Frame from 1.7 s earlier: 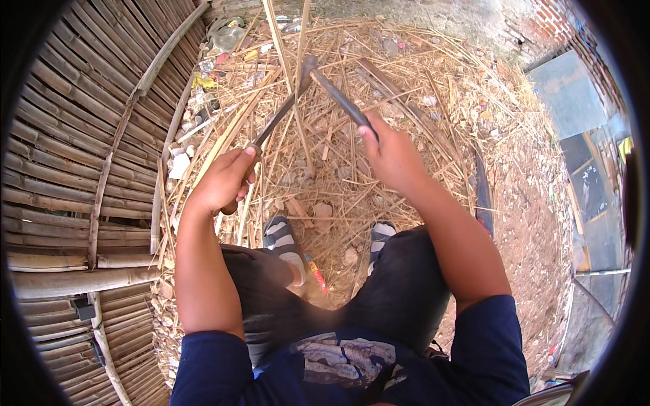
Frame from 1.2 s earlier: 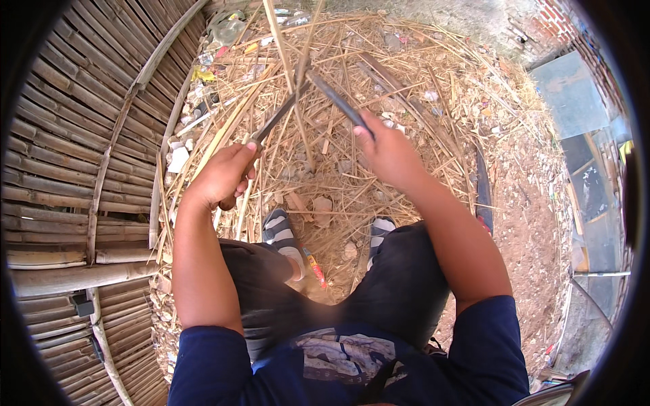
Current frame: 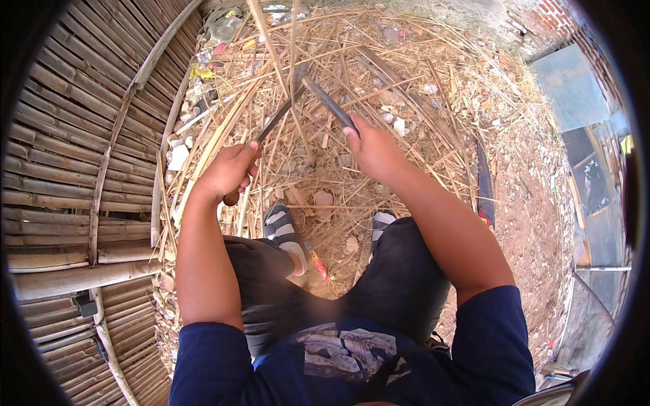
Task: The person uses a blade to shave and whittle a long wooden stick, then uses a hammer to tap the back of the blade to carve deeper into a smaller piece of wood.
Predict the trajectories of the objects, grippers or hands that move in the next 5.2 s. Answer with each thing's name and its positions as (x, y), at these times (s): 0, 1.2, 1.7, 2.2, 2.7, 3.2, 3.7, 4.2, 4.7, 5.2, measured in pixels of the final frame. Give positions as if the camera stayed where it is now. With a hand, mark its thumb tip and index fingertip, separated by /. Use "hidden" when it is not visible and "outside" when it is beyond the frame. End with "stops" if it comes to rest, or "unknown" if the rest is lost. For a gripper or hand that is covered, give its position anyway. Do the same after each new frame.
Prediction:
machete with wooden handle: (273, 121) (277, 130) (274, 135) (281, 136) (326, 156) (342, 146) (328, 153) (324, 158) (316, 155) (313, 154)
dark flat metal bar (hammer): (330, 105) (333, 112) (322, 114) (415, 149) (395, 141) stops
long bamboo stick: (275, 59) (275, 59) (275, 59) (259, 55) (289, 61) (350, 69) (330, 78) (312, 90) (269, 105) (248, 115)
left hand: (255, 141)/(259, 160) (258, 153)/(259, 172) (262, 151)/(260, 173) (275, 150)/(280, 165) (318, 147)/(324, 162) (192, 199)/(184, 193) (227, 267)/(227, 264) (228, 260)/(228, 258) (139, 49)/(168, 44) (138, 40)/(190, 41)
right hand: (350, 126)/(352, 113) (352, 132)/(353, 120) (347, 135)/(350, 121) (421, 155)/(432, 147) (309, 186)/(326, 150) (330, 170)/(348, 143) (336, 176)/(339, 146) (333, 178)/(335, 156) (334, 181)/(343, 161) (333, 181)/(343, 164)

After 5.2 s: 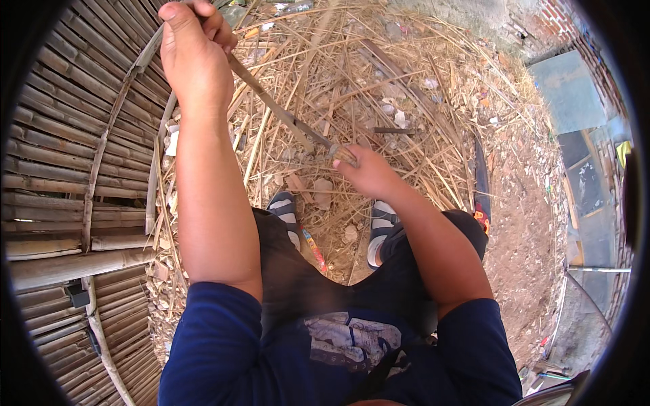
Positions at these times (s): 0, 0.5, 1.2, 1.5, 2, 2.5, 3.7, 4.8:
machete with wooden handle: (317, 138) (308, 139) (298, 114) (303, 135) (306, 147) (304, 145) (292, 131) (300, 144)
long bamboo stick: (260, 91) (255, 97) (261, 101) (257, 103) (255, 105) (250, 103) (245, 106) (230, 110)
left hand: (160, 3)/(210, 12) (151, 11)/(194, 17) (153, 14)/(193, 19) (147, 19)/(188, 24) (136, 25)/(177, 26) (119, 17)/(164, 14) (116, 37)/(155, 31) (105, 56)/(140, 48)
right hand: (337, 165)/(347, 150) (329, 167)/(340, 152) (322, 160)/(334, 140) (321, 164)/(330, 155) (319, 174)/(331, 164) (318, 170)/(330, 159) (311, 171)/(320, 153) (316, 171)/(326, 163)

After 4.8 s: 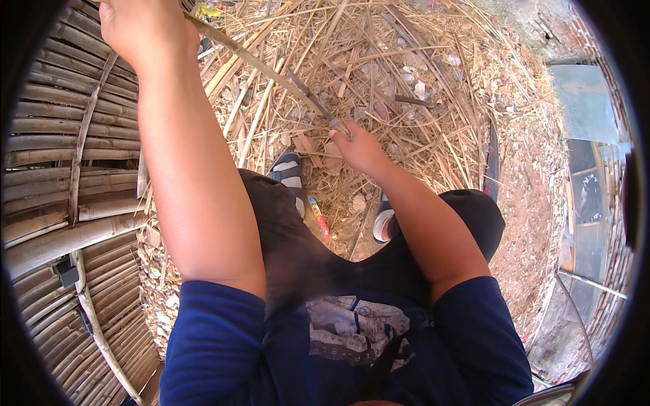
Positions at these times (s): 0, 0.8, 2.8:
machete with wooden handle: (318, 103) (318, 108) (302, 119)
long bamboo stick: (246, 55) (240, 56) (218, 67)
right hand: (334, 134)/(344, 126) (334, 138)/(346, 132) (323, 144)/(331, 133)

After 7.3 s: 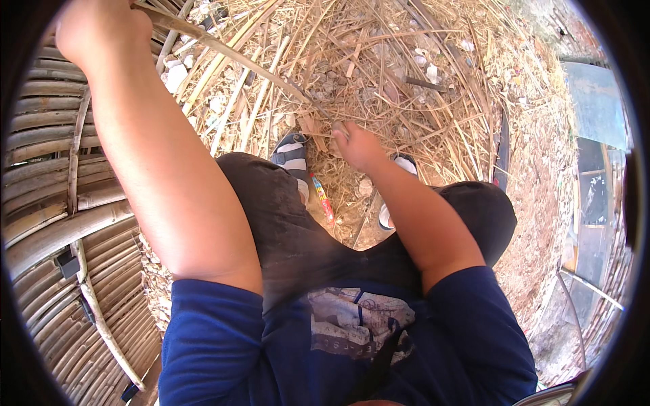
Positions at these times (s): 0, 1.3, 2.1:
right hand: (332, 125)/(342, 117) (334, 125)/(341, 132) (337, 135)/(348, 132)

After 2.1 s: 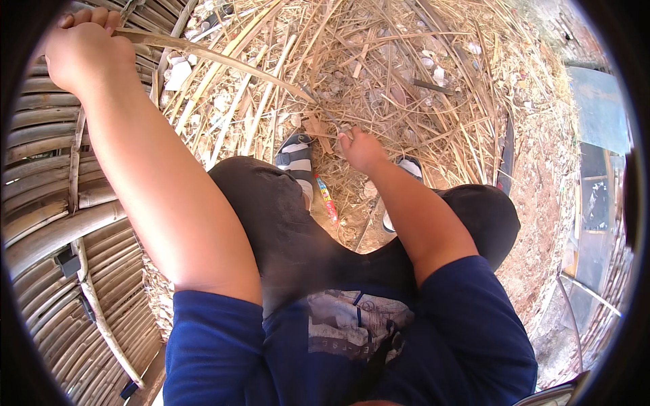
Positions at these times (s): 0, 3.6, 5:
machete with wooden handle: (327, 114) (346, 64) (308, 79)
long bamboo stick: (203, 52) hidden (208, 36)
right hand: (343, 134)/(353, 130) (354, 93)/(351, 109) (309, 104)/(315, 112)

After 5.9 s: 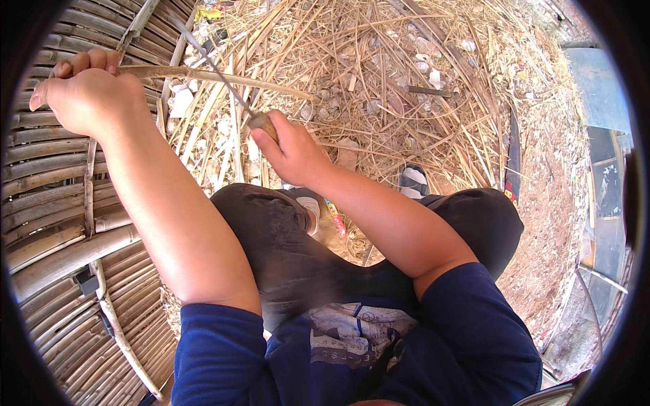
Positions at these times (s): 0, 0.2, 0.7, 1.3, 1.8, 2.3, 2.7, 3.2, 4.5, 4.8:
machete with wooden handle: (232, 89) (298, 102) (268, 104) (225, 86) (297, 110) (312, 109) (252, 93) (314, 109) (321, 118) (286, 103)
right hand: (261, 133)/(268, 128) (301, 132)/(311, 132) (280, 134)/(287, 130) (263, 131)/(269, 128) (287, 138)/(306, 131) (324, 151)/(331, 138) (282, 140)/(288, 124) (316, 150)/(326, 142) (328, 159)/(336, 149) (292, 149)/(298, 142)

